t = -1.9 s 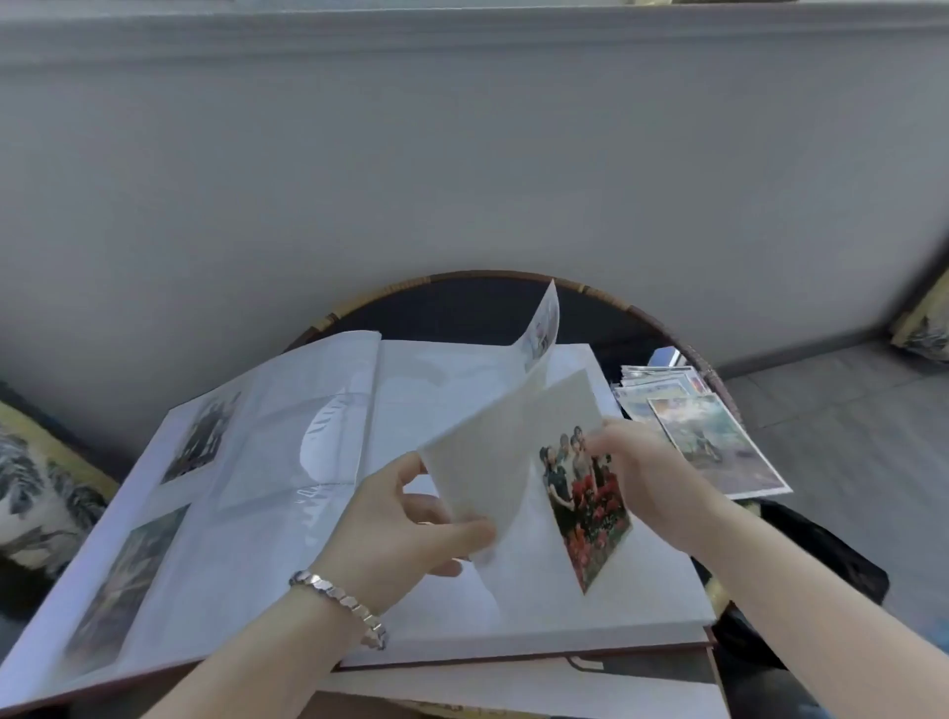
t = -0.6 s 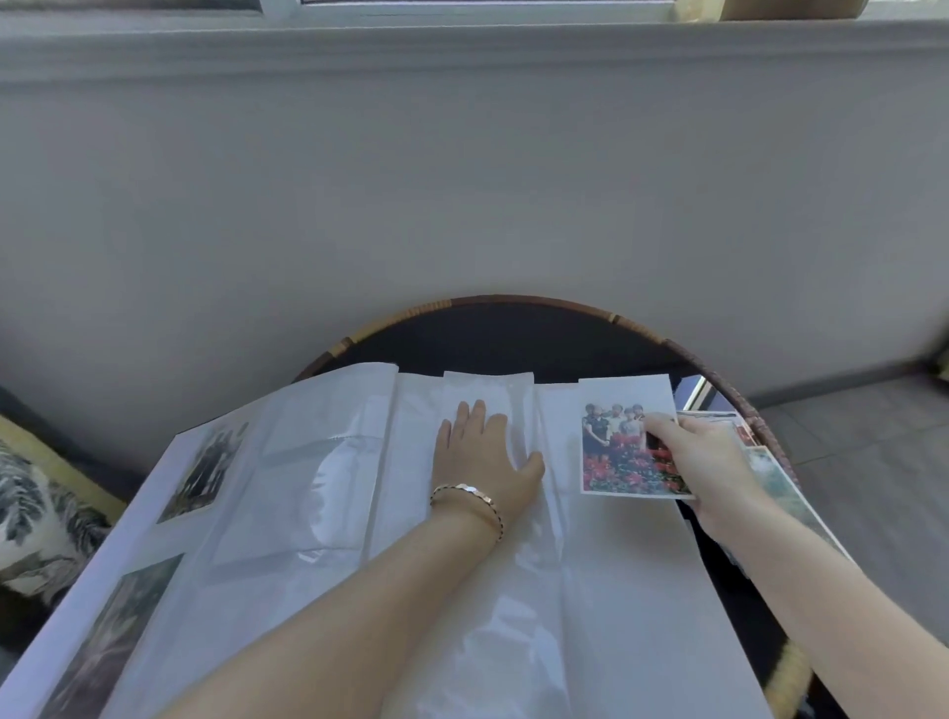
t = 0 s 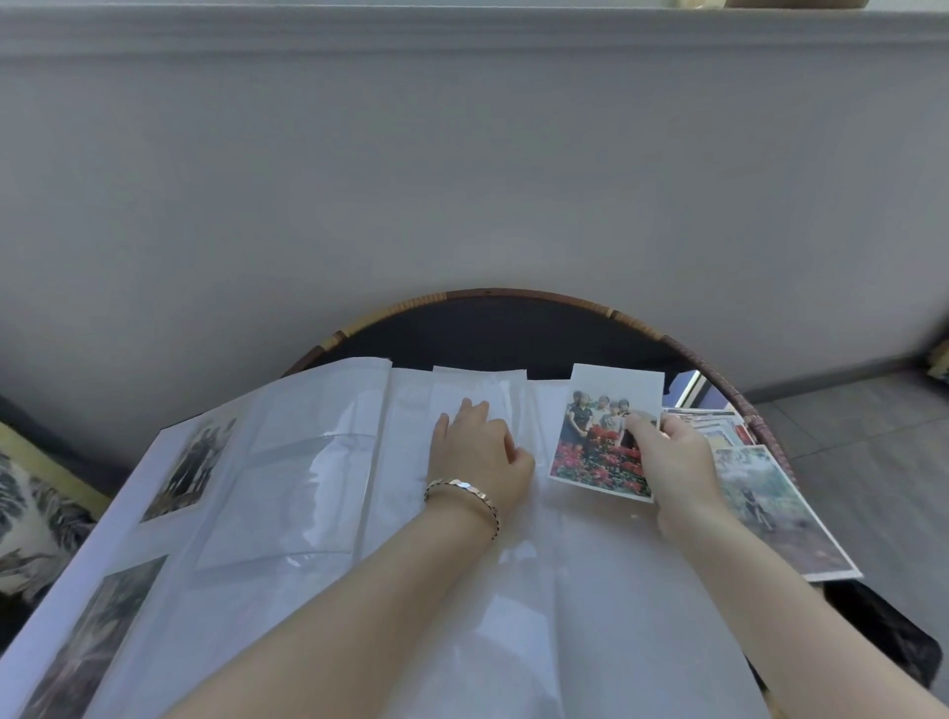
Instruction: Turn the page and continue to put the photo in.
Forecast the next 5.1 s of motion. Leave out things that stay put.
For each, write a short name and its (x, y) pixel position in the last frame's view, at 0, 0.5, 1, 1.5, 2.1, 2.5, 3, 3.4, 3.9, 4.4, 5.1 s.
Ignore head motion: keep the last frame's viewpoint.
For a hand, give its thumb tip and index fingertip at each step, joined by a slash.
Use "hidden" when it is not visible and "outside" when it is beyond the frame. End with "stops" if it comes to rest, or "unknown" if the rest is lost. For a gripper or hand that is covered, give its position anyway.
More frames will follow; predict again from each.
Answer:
group photo with red flowers: (607, 431) (584, 411) (544, 414) (525, 415) (476, 408) (468, 414) (474, 411) (480, 423) (482, 436) stops
photo of a person seated in green woods: (776, 508) (776, 508) (776, 508) (776, 508) (776, 508) (776, 508) (776, 508) (776, 508) (802, 516) (714, 569) (682, 607)
fold-out album page with plastic pockets: (489, 556) (489, 556) (479, 527) (489, 526) (486, 513) (481, 519) (485, 514) (487, 523) (490, 533) stops
left hand: (515, 438)/(509, 447) (514, 427)/(510, 445) (453, 385)/(417, 362) (452, 428)/(432, 365) (426, 384)/(424, 335) (424, 375)/(424, 334) (474, 412)/(439, 335) (480, 433)/(446, 364) (505, 470)/(493, 425) (564, 604)/(514, 590) (556, 595)/(531, 625)
right hand: (626, 415)/(616, 426) (593, 402)/(592, 404) (557, 411)/(553, 418) (557, 414)/(540, 426) (512, 396)/(518, 382) (505, 410)/(511, 402) (515, 411)/(518, 411) (686, 440)/(721, 427) (775, 489)/(778, 484) (684, 519)/(677, 499) (686, 548)/(674, 544)

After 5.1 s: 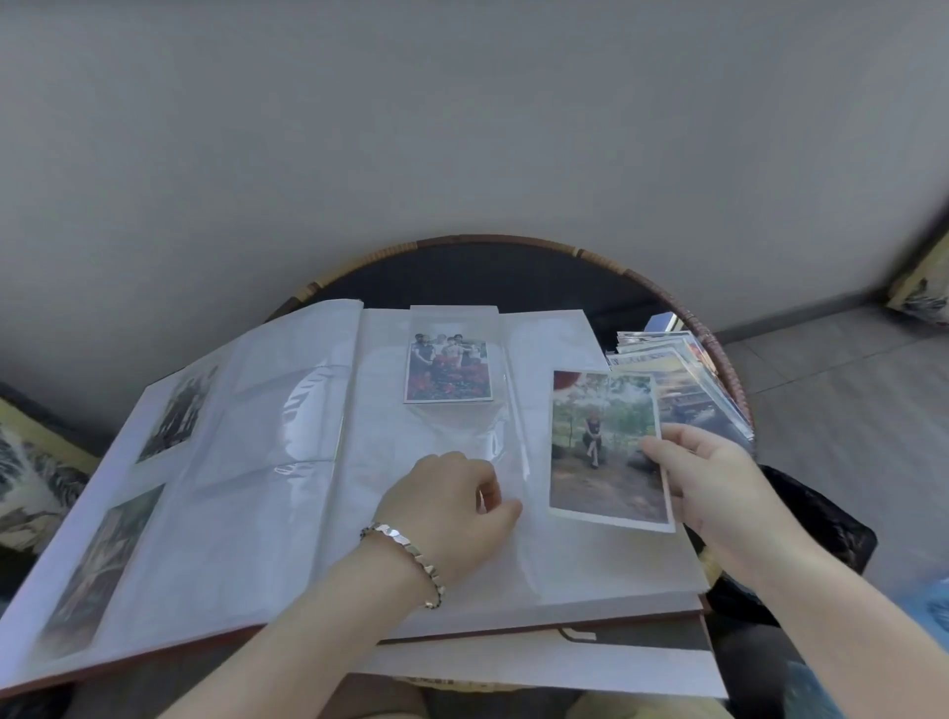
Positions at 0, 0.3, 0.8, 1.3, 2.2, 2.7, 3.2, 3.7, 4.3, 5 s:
group photo with red flowers: (449, 360) (449, 360) (449, 360) (449, 360) (445, 347) (442, 341) (443, 338) (441, 333) (445, 352) (448, 353)
photo of a person seated in green woods: (608, 448) (584, 457) (534, 501) (549, 481) (460, 492) (450, 490) (449, 490) (447, 495) (459, 504) (456, 512)
blue and yellow scenic photo: (685, 394) (685, 394) (685, 394) (685, 394) (685, 394) (685, 394) (685, 394) (685, 394) (685, 394) (675, 372)
left hand: (520, 483)/(498, 506) (499, 473)/(486, 507) (437, 434)/(417, 393) (433, 415)/(387, 388) (403, 416)/(414, 398) (402, 416)/(420, 394) (403, 416)/(420, 392) (406, 416)/(418, 389) (429, 429)/(402, 359) (486, 425)/(500, 381)
right hand: (635, 438)/(624, 433) (611, 451)/(616, 435) (563, 495)/(572, 484) (578, 481)/(563, 473) (523, 471)/(512, 473) (494, 423)/(498, 431) (485, 424)/(496, 431) (478, 453)/(498, 430) (636, 410)/(668, 417) (687, 391)/(687, 406)

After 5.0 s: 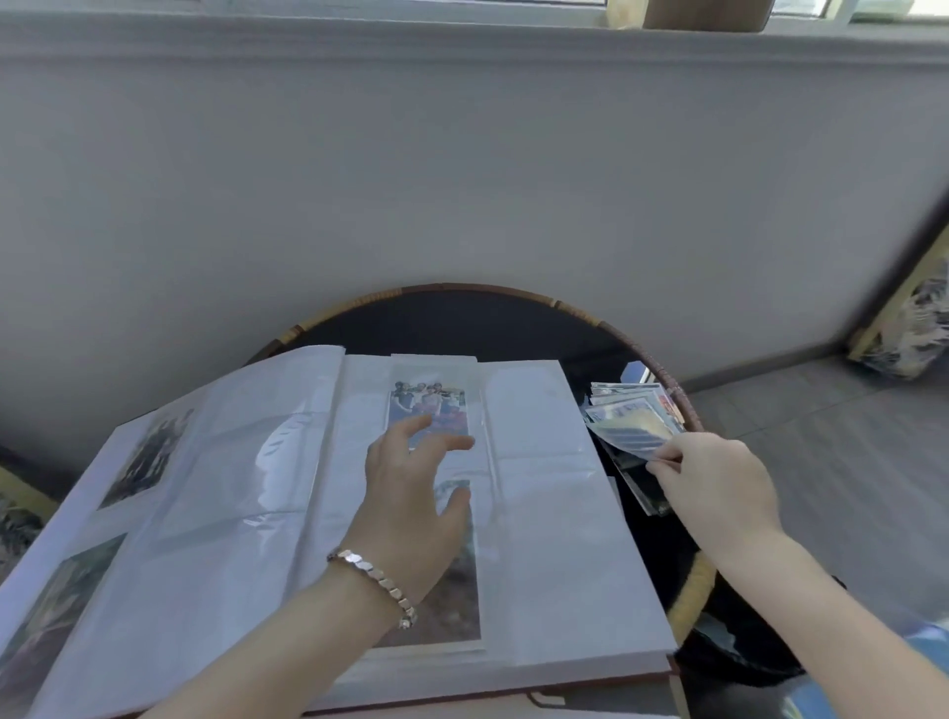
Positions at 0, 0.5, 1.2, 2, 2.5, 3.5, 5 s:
blue and yellow scenic photo: (638, 434) (512, 380) (432, 407) (421, 393) (444, 408) (475, 391) (497, 396)
left hand: (461, 478)/(476, 434) (511, 415)/(532, 412) (410, 383)/(418, 371) (394, 378)/(400, 366) (426, 382)/(440, 383) (441, 369)/(444, 376) (456, 382)/(457, 377)
right hand: (656, 445)/(657, 460) (518, 455)/(516, 456) (500, 420)/(526, 385) (508, 435)/(499, 421) (523, 416)/(518, 423) (539, 433)/(535, 412) (556, 455)/(546, 445)

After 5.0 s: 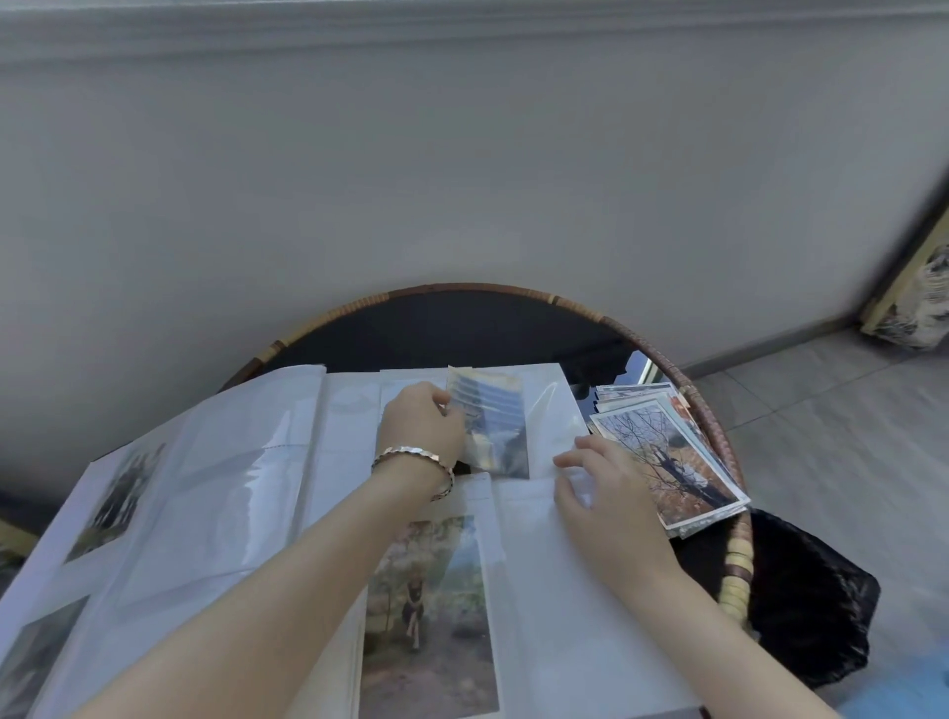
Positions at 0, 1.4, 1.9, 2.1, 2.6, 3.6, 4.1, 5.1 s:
blue and yellow scenic photo: (488, 424) (538, 422) stops
photo of people at a bare autumn tree: (667, 463) (667, 463) (667, 463) (667, 463) (667, 463) (667, 463) (667, 463) (651, 442)
left hand: (446, 399)/(448, 391) (496, 437)/(505, 427) (512, 418)/(500, 411) (510, 420)/(501, 414) (503, 432)/(512, 425) (509, 429)/(519, 418) (509, 425)/(492, 416) (481, 481)/(490, 477)
right hand: (560, 473)/(549, 462) (561, 475)/(553, 459) (561, 475)/(552, 458) (562, 476)/(553, 461) (561, 476)/(553, 461) (563, 481)/(554, 454) (636, 474)/(646, 464) (674, 471)/(663, 466)

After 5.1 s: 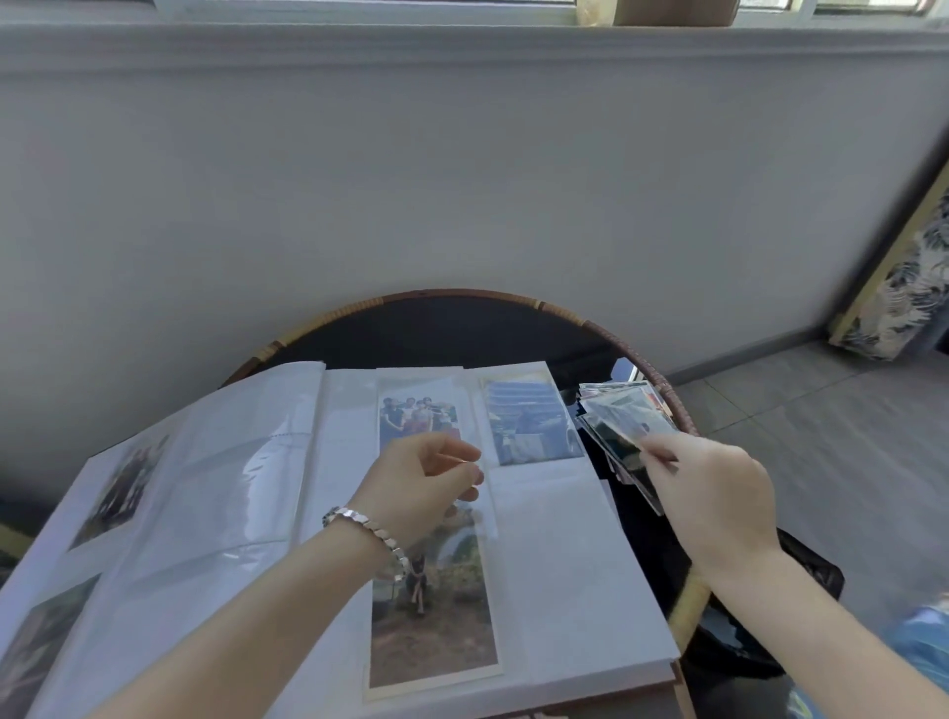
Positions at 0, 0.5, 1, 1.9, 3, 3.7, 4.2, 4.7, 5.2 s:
photo of people at a bare autumn tree: (630, 431) (430, 470) (393, 503) (402, 509) (428, 526) (490, 567) (481, 559) (492, 568) (500, 584)
left hand: (475, 465)/(484, 461) (423, 471)/(426, 466) (373, 470)/(386, 465) (379, 476)/(388, 480) (407, 489)/(425, 489) (456, 516)/(445, 539) (464, 504)/(447, 534) (472, 504)/(456, 532) (460, 531)/(458, 569)
right hand: (651, 457)/(641, 453) (469, 517)/(484, 488) (497, 562)/(479, 502) (552, 585)/(498, 566) (541, 566)/(531, 574) (543, 548)/(551, 554) (538, 656)/(517, 555) (546, 616)/(529, 527) (576, 585)/(569, 533)

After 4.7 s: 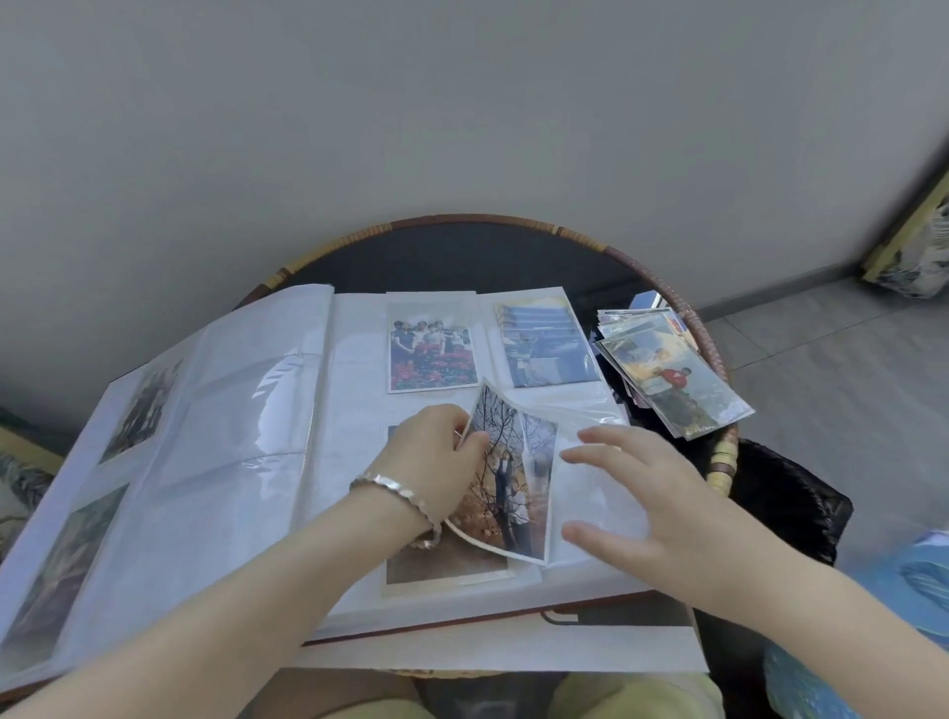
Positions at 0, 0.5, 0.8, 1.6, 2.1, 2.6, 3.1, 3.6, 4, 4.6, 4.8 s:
group photo with red flowers: (432, 348) (432, 348) (432, 348) (432, 348) (432, 348) (432, 348) (432, 348) (432, 348) (518, 282) hidden hidden
photo of a person seated in green woods: (436, 526) (436, 526) (436, 526) (436, 526) (436, 526) (436, 526) (436, 526) (436, 526) (576, 463) hidden hidden
photo of people at a bare autumn tree: (506, 476) (513, 487) (509, 486) (548, 493) (578, 490) (597, 486) (600, 487) (602, 496) stops
photo of two people, one in a red jacket: (675, 377) (675, 377) (675, 377) (675, 377) (675, 377) (675, 377) (675, 377) (675, 377) (661, 352) (366, 346) (310, 353)
fold-out album page with plastic pockets: (439, 420) (439, 420) (439, 420) (439, 420) (439, 420) (439, 420) (439, 420) (439, 420) (543, 383) stops
left hand: (486, 421)/(469, 449) (473, 447)/(471, 481) (478, 469)/(469, 490) (504, 480)/(495, 484) (531, 475)/(529, 494) (559, 464)/(529, 420) (528, 448)/(532, 423) (422, 380)/(382, 345) (590, 378)/(563, 328) (377, 346)/(368, 326) (244, 317)/(272, 359)
right hand: (559, 522)/(543, 441) (589, 496)/(583, 448) (600, 494)/(596, 454) (608, 480)/(602, 426) (609, 476)/(604, 425) (616, 459)/(614, 412) (621, 453)/(613, 419) (649, 393)/(658, 380) (659, 378)/(660, 401) (428, 339)/(467, 283) (400, 344)/(403, 311)

